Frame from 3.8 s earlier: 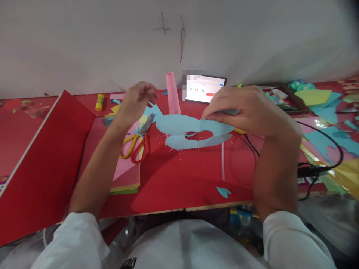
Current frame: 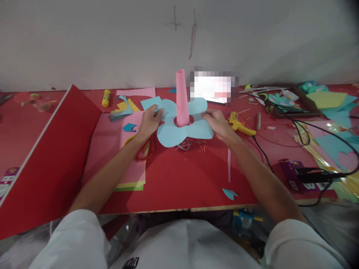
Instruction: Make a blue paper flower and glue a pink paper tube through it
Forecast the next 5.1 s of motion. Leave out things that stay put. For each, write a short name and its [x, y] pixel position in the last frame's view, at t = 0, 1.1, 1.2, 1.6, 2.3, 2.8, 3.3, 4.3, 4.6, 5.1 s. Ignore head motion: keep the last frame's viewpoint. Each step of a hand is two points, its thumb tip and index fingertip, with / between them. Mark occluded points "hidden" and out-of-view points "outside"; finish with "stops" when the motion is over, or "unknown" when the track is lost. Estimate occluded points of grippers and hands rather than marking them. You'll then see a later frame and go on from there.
light blue paper flower: [183, 123] [183, 129] stops
pink paper tube: [182, 99] [182, 99] [182, 99] [182, 99] [182, 99] [182, 99] [182, 99] [182, 99] [182, 99] [191, 95]
left hand: [163, 110]/[155, 115] [166, 113]/[162, 115] [167, 115]/[165, 113] [166, 123]/[167, 108] [168, 126]/[169, 107] [179, 130]/[175, 113] [180, 132]/[178, 116] [179, 134]/[177, 118] [181, 130]/[177, 111] [197, 98]/[192, 86]
right hand: [199, 114]/[200, 118] [199, 122]/[197, 126] [199, 121]/[198, 126] [199, 121]/[198, 126] [195, 125]/[200, 123] [195, 133]/[190, 132] [188, 140]/[183, 135] [192, 138]/[191, 122] [191, 139]/[190, 122] [208, 123]/[205, 114]

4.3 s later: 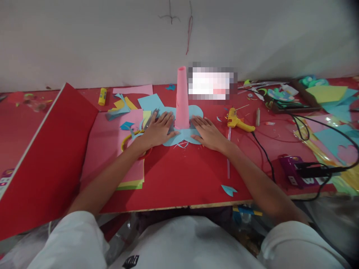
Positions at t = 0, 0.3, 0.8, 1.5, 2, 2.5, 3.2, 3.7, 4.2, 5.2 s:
light blue paper flower: [182, 129] [182, 129] [183, 127] [185, 118] [186, 130] [185, 131] [186, 128] [185, 129] [183, 131] [187, 127]
pink paper tube: [182, 98] [182, 98] [185, 91] [178, 60] [191, 86] [195, 101] [189, 98] [189, 93] hidden [189, 96]
left hand: [177, 132]/[175, 116] [179, 128]/[174, 109] [194, 94]/[189, 82] [185, 42]/[180, 50] [201, 84]/[193, 75] [200, 94]/[201, 89] [194, 93]/[187, 89] [194, 90]/[191, 87] unknown
right hand: [191, 136]/[189, 119] [190, 137]/[188, 120] [206, 120]/[203, 111] [212, 116]/[208, 108] [232, 107]/[223, 107] [204, 124]/[198, 126] [203, 126]/[197, 127] [199, 129]/[192, 129] [194, 137]/[185, 134] [202, 131]/[192, 130]

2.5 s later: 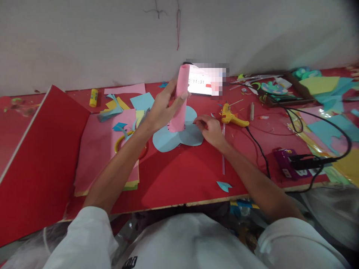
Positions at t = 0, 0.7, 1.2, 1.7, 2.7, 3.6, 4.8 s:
pink paper tube: [181, 99] [175, 96] [175, 91] hidden [177, 94] hidden [182, 91]
left hand: [189, 91]/[191, 86] [183, 91]/[176, 87] [183, 87]/[181, 84] unknown
right hand: [197, 121]/[192, 124] [196, 123]/[191, 125] [193, 127]/[186, 127] [188, 135]/[180, 133] [196, 129]/[186, 128] [202, 124]/[188, 119] [193, 131]/[181, 128]

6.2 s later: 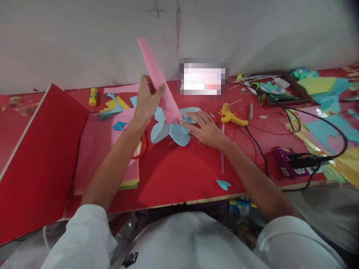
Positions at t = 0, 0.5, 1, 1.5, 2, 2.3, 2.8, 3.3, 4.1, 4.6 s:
pink paper tube: [160, 79] [158, 84] [171, 93] [173, 93] [172, 93] [172, 93] [173, 92] [173, 93] [183, 97] [178, 97]
right hand: [195, 130]/[179, 123] [195, 128]/[181, 123] [192, 130]/[186, 133] [194, 129]/[187, 130] [191, 132]/[183, 128] [191, 132]/[183, 128] [196, 126]/[188, 125] [201, 125]/[190, 129] [193, 133]/[180, 131] [192, 128]/[185, 129]

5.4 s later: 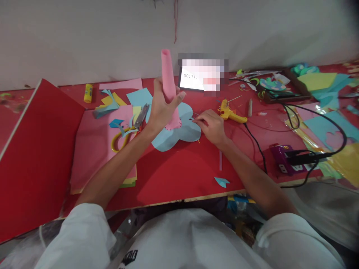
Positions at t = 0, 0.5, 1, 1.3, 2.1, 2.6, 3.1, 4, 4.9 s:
pink paper tube: [169, 90] [171, 90] [165, 70] [172, 91] [169, 95] [170, 95] [170, 95] [169, 95] [163, 73]
left hand: [184, 92]/[173, 83] [180, 104]/[181, 85] [183, 90]/[167, 72] [183, 101]/[172, 85] [179, 108]/[176, 97] [179, 108]/[176, 97] [179, 108]/[175, 97] [178, 111]/[175, 100] [179, 97]/[170, 78]
right hand: [193, 119]/[194, 124] [188, 126]/[194, 132] [187, 132]/[179, 127] [184, 133]/[179, 128] [183, 131]/[178, 121] [182, 133]/[177, 123] [182, 132]/[177, 122] [181, 130]/[177, 119] [198, 115]/[191, 105]

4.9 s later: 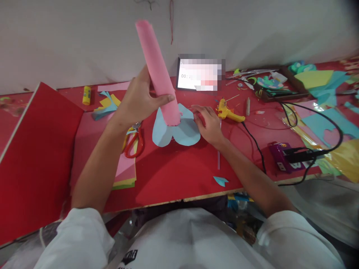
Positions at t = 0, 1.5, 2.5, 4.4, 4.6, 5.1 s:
light blue paper flower: [175, 125] [173, 116] [180, 116] [182, 114] stops
pink paper tube: [159, 75] [140, 59] [146, 64] [176, 117] [177, 116] [178, 113]
left hand: [176, 98]/[166, 79] [162, 78]/[159, 66] [173, 83]/[166, 73] [169, 123]/[184, 113] [168, 122]/[182, 111] [169, 121]/[183, 115]

